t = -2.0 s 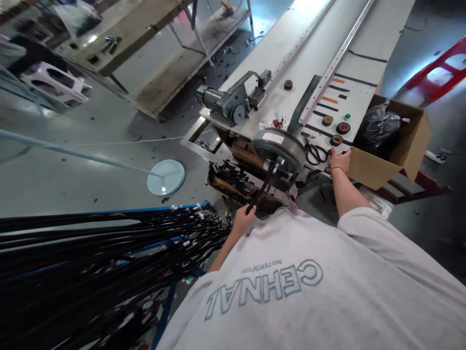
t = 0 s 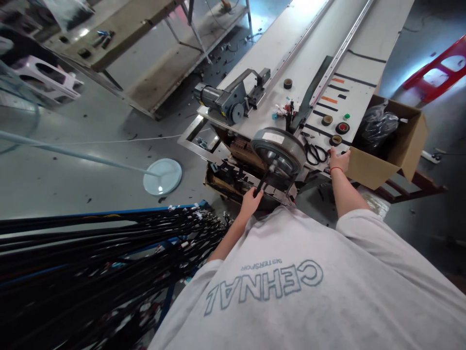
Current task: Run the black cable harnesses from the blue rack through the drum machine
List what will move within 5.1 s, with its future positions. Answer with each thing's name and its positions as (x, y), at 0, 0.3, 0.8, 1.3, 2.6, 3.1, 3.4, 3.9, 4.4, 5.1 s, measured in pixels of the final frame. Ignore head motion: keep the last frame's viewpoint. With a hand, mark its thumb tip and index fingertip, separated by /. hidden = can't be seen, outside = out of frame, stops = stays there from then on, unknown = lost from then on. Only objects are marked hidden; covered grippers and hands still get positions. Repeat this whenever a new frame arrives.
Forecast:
black cable harness: (261, 183) (262, 181) (260, 181) (263, 180) (268, 169) (272, 169) (261, 159) (258, 162) (265, 176) (268, 174)
black scissors: (314, 152) (314, 152) (314, 152) (314, 152) hidden hidden (308, 151) (289, 175) (317, 164) (312, 161)
left hand: (262, 191)/(260, 194) (263, 193)/(262, 195) (263, 191)/(261, 194) (265, 190)/(264, 192) (265, 168)/(269, 173) (276, 173)/(271, 167) (263, 158)/(259, 157) (262, 158)/(256, 156) (266, 165)/(273, 178) (274, 170)/(275, 169)
right hand: (332, 148)/(347, 150) (332, 147)/(347, 150) (332, 147)/(347, 150) (331, 149)/(348, 151) (253, 122)/(261, 134) (290, 137)/(282, 149) (308, 157)/(309, 153) (282, 165)/(279, 193) (308, 163)/(313, 177) (329, 126)/(341, 123)

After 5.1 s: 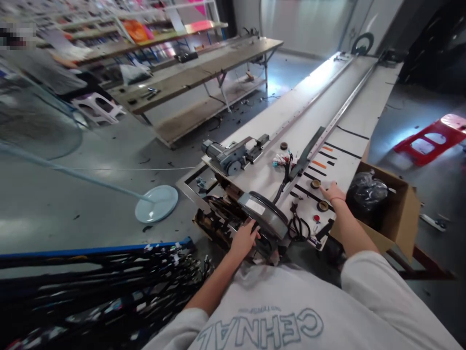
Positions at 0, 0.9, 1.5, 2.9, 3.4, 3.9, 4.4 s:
black cable harness: (256, 227) (242, 253) (250, 242) (249, 240) (253, 235) (246, 238) (247, 239)
left hand: (259, 229)/(261, 227) (233, 254)/(235, 276) (249, 250)/(252, 250) (246, 244)/(241, 257) (251, 236)/(252, 243) (242, 244)/(239, 257) (244, 245)/(243, 254)
right hand: (320, 187)/(332, 185) (319, 187)/(331, 184) (319, 187)/(332, 183) (325, 194)/(327, 189) (313, 197)/(311, 195) (311, 200)/(308, 198) (304, 201)/(303, 199)

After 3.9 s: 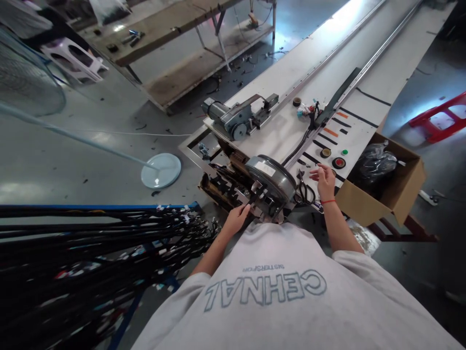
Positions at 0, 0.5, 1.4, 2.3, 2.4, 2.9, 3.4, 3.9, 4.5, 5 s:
black cable harness: (253, 200) (253, 202) (256, 198) (252, 190) (253, 190) (258, 188) (257, 198) (261, 199) (251, 197) (253, 201)
left hand: (250, 205)/(246, 216) (251, 206)/(250, 214) (254, 199)/(255, 208) (237, 201)/(238, 209) (239, 200)/(240, 208) (246, 197)/(250, 197) (253, 209)/(255, 206) (259, 205)/(260, 209) (249, 202)/(250, 199) unknown
right hand: (321, 167)/(317, 165) (313, 168)/(311, 167) (289, 198)/(283, 195) (261, 192)/(261, 190) (261, 190)/(262, 190) (261, 193)/(259, 184) (257, 194)/(250, 180) (326, 179)/(339, 187) (330, 178)/(339, 186) (330, 178)/(339, 185)

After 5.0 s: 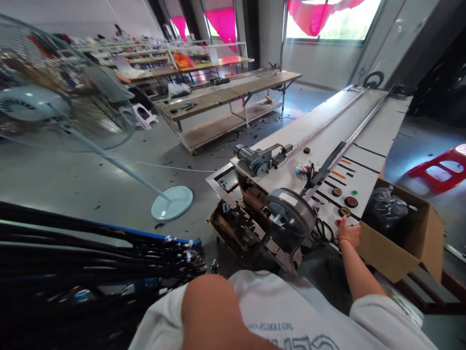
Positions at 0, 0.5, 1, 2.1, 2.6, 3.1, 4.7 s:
black cable harness: (265, 240) (265, 240) (265, 235) (270, 231) (259, 248) (260, 244) (275, 225)
right hand: (343, 217)/(353, 226) (341, 216)/(353, 225) (338, 217)/(357, 225) (340, 217)/(354, 225) (337, 218)/(353, 225) (337, 219)/(353, 226) (300, 197)/(295, 201)

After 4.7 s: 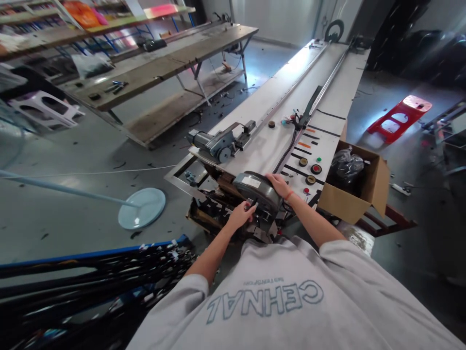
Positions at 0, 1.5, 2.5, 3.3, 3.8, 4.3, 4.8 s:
black cable harness: (253, 205) (253, 211) (250, 220) (246, 219) (238, 207) (240, 204) (244, 216)
left hand: (257, 206)/(254, 210) (253, 204)/(258, 208) (251, 224)/(249, 234) (250, 223)/(250, 230) (233, 208)/(236, 214) (238, 211)/(242, 214) (250, 219)/(248, 220)
right hand: (269, 175)/(265, 179) (296, 185)/(297, 184) (307, 168)/(317, 162) (308, 167)/(316, 163) (245, 211)/(244, 207) (251, 210)/(249, 208) (240, 207)/(235, 198)

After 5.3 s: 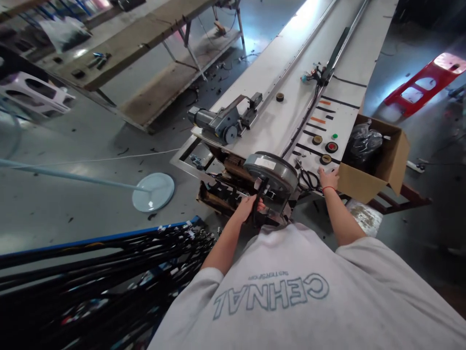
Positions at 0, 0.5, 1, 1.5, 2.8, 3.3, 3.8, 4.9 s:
black cable harness: (258, 195) (259, 196) (261, 198) (258, 204) (257, 206) (257, 205) (257, 201) (257, 207)
left hand: (260, 193)/(262, 202) (257, 198)/(260, 211) (264, 206)/(261, 213) (259, 215)/(258, 222) (256, 225)/(255, 230) (253, 218)/(257, 223) (254, 211)/(259, 214) (253, 220)/(258, 219)

